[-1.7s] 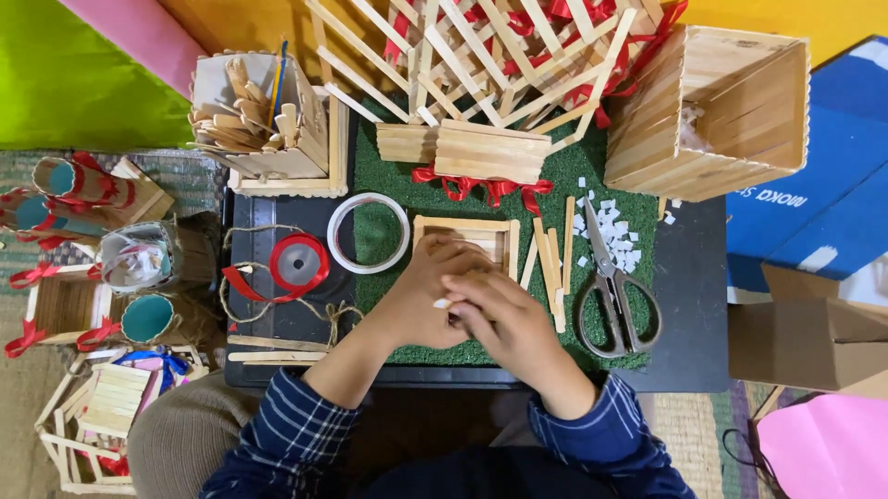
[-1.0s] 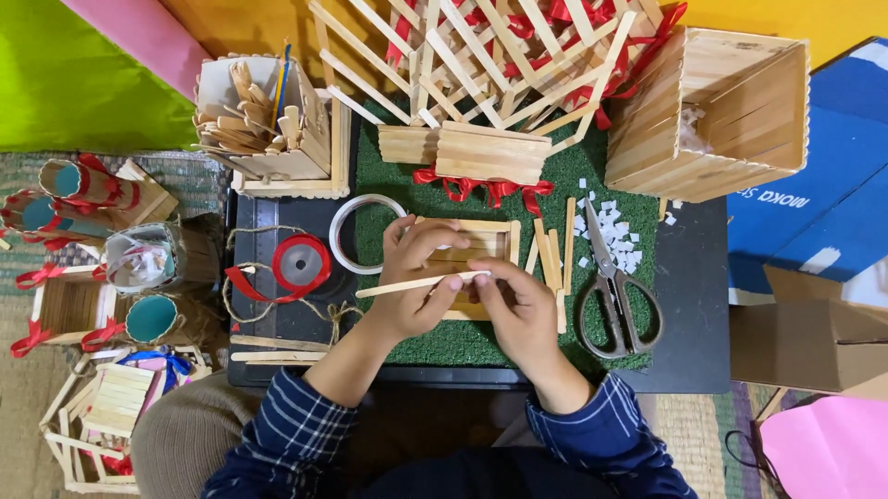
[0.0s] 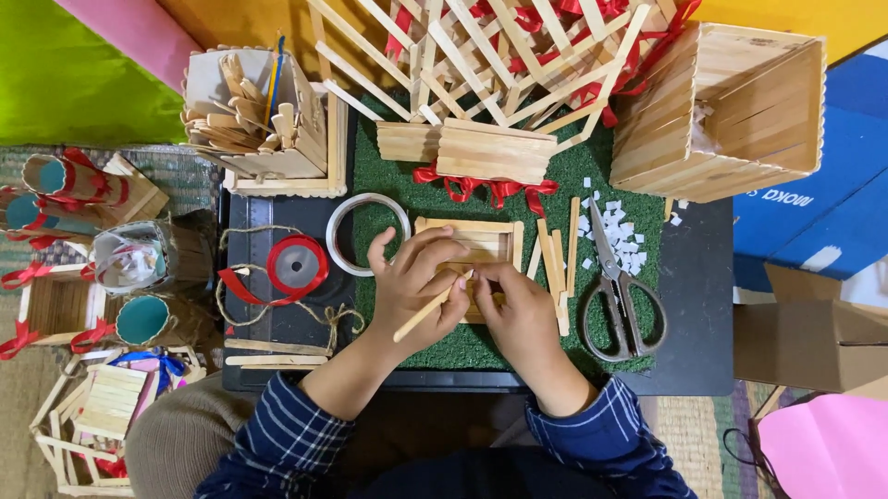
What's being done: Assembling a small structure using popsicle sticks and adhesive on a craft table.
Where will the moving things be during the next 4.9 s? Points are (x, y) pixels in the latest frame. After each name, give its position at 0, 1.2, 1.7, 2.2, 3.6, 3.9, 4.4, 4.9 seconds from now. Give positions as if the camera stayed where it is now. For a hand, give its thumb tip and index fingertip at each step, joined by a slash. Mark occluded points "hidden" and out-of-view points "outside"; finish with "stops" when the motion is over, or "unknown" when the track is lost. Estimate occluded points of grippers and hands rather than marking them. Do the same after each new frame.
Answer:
wooden popsicle stick: (431, 306) (424, 293) (435, 300) (430, 293) (458, 261) (459, 262) (479, 213) (461, 232)
left hand: (462, 276)/(452, 289) (455, 264)/(449, 286) (461, 270)/(451, 290) (465, 274)/(461, 296) (492, 296)/(470, 286) (492, 302)/(466, 282) (401, 218)/(410, 197) (415, 223)/(427, 212)
right hand: (481, 278)/(477, 272) (475, 278)/(471, 269) (475, 279)/(477, 272) (501, 274)/(495, 274) (495, 307)/(483, 295) (488, 312)/(484, 300) (526, 235)/(519, 230) (506, 238)/(495, 236)

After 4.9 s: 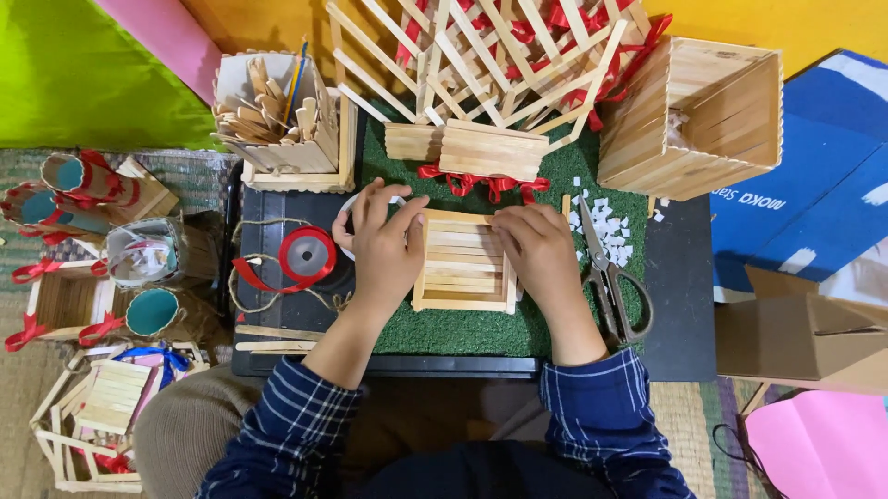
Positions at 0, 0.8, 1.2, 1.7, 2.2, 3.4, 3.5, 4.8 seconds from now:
wooden popsicle stick: hidden hidden hidden hidden hidden (544, 254) (549, 249) (430, 249)
left hand: (419, 211)/(430, 201) (436, 219)/(441, 210) (437, 214)/(439, 209) (438, 212)/(439, 208) (437, 212)/(438, 212) (428, 210)/(436, 198) (427, 209)/(437, 197) (418, 236)/(475, 230)
right hand: (501, 225)/(491, 223) (502, 223)/(494, 219) (523, 211)/(507, 202) (513, 218)/(505, 210) (512, 221)/(506, 214) (535, 262)/(549, 234) (553, 256)/(557, 234) (501, 229)/(492, 224)

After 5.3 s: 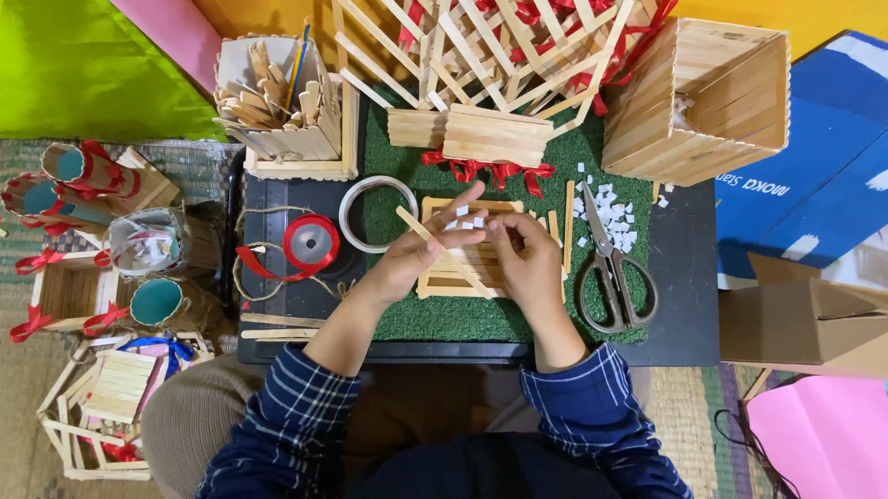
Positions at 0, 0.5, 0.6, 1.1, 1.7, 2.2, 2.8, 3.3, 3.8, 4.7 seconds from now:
wooden popsicle stick: (443, 252) (459, 261) (456, 255) (454, 248) (422, 220) (433, 225) (445, 240) (446, 237) (427, 235) (422, 234)
small white adhesive tape piece: (479, 222) (489, 231) (490, 231) (498, 239) (479, 238) (485, 235) (499, 235) (506, 239) (478, 237) (471, 242)
left hand: (436, 242)/(486, 237) (458, 255)/(500, 249) (455, 247)/(499, 236) (455, 241)/(500, 224) (415, 212)/(449, 189) (431, 218)/(462, 193) (442, 241)/(477, 211) (452, 241)/(469, 213) (460, 236)/(472, 221) (465, 242)/(464, 236)
right hand: (494, 226)/(491, 228) (492, 232)/(495, 238) (496, 238)/(496, 240) (500, 246)/(500, 250) (486, 243)/(488, 245) (490, 240)/(491, 243) (497, 236)/(505, 243) (508, 235)/(533, 225) (476, 243)/(476, 233) (488, 248)/(477, 240)

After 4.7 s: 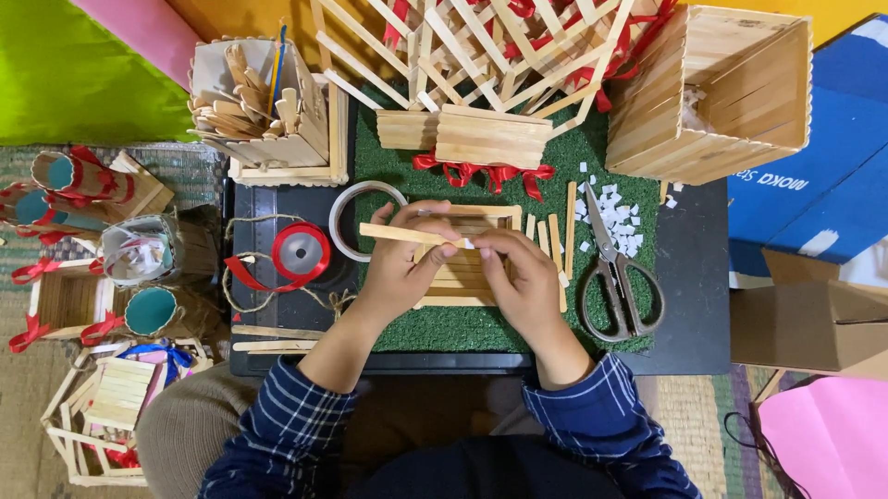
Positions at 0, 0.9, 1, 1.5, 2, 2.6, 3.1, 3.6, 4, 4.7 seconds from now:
wooden popsicle stick: (416, 236) (435, 243) (435, 244) (438, 239) (440, 241) (429, 241) (428, 241) (426, 236) (434, 234) (433, 235)
right hand: (486, 249)/(474, 241) (475, 258)/(469, 254) (475, 258)/(470, 255) (472, 258)/(467, 253) (478, 257)/(472, 253) (477, 260)/(470, 257) (471, 265)/(467, 257) (467, 267)/(464, 256) (472, 267)/(467, 259) (475, 264)/(466, 260)

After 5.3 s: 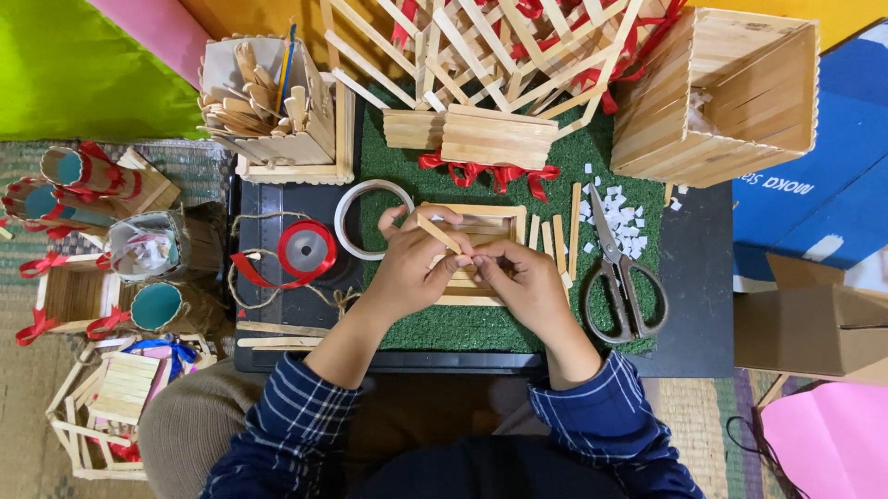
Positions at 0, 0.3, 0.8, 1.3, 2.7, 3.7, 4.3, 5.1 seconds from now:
wooden popsicle stick: (443, 237) (437, 232) (423, 219) (409, 209) (427, 217) stops
left hand: (475, 255)/(470, 253) (471, 252)/(467, 249) (467, 241)/(458, 245) (445, 228)/(445, 239) (456, 244)/(454, 248) stops
right hand: (478, 263)/(469, 259) (477, 260)/(469, 253) (468, 258)/(465, 250) (490, 248)/(480, 241) (476, 270)/(468, 261) (476, 276)/(465, 269) stops

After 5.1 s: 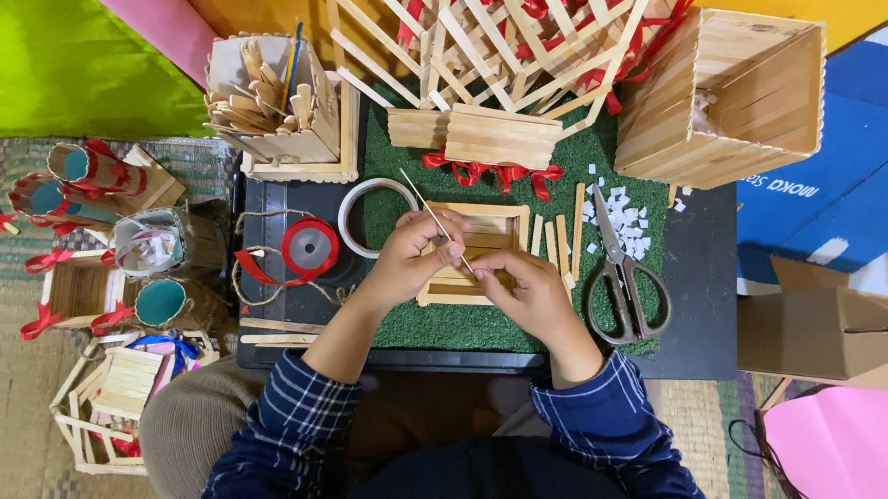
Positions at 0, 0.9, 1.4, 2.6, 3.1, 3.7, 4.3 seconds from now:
wooden popsicle stick: (436, 220) (441, 225) (441, 222) (398, 208) (452, 264) (582, 268) (527, 281)
left hand: (464, 249)/(462, 253) (467, 254)/(472, 255) (465, 252)/(474, 244) (444, 224)/(428, 214) (488, 284)/(473, 268) (490, 273)/(471, 219) (469, 267)/(469, 253)
right hand: (480, 273)/(476, 267) (483, 265)/(482, 261) (604, 217)/(611, 229) (619, 218)/(598, 218) (501, 276)/(508, 239) (596, 277)/(606, 260) (513, 294)/(525, 277)

